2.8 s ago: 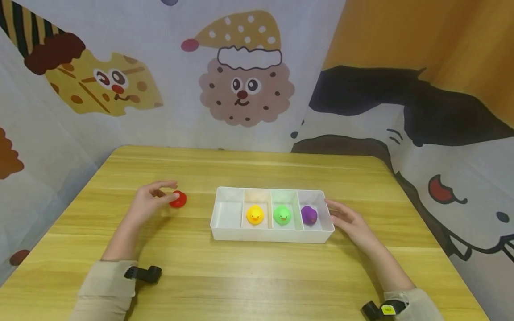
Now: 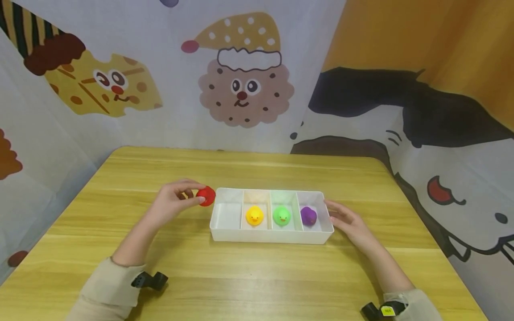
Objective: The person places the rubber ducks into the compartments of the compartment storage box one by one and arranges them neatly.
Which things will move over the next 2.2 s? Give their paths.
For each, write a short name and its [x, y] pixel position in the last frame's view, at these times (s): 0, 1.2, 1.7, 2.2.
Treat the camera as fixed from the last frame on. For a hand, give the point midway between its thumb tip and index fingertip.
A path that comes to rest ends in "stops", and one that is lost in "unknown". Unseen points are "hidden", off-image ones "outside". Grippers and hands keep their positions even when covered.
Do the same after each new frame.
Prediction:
red rubber duck: [206, 196] [228, 210] [229, 213] [229, 215]
left hand: [205, 194] [230, 209] [232, 212] [231, 215]

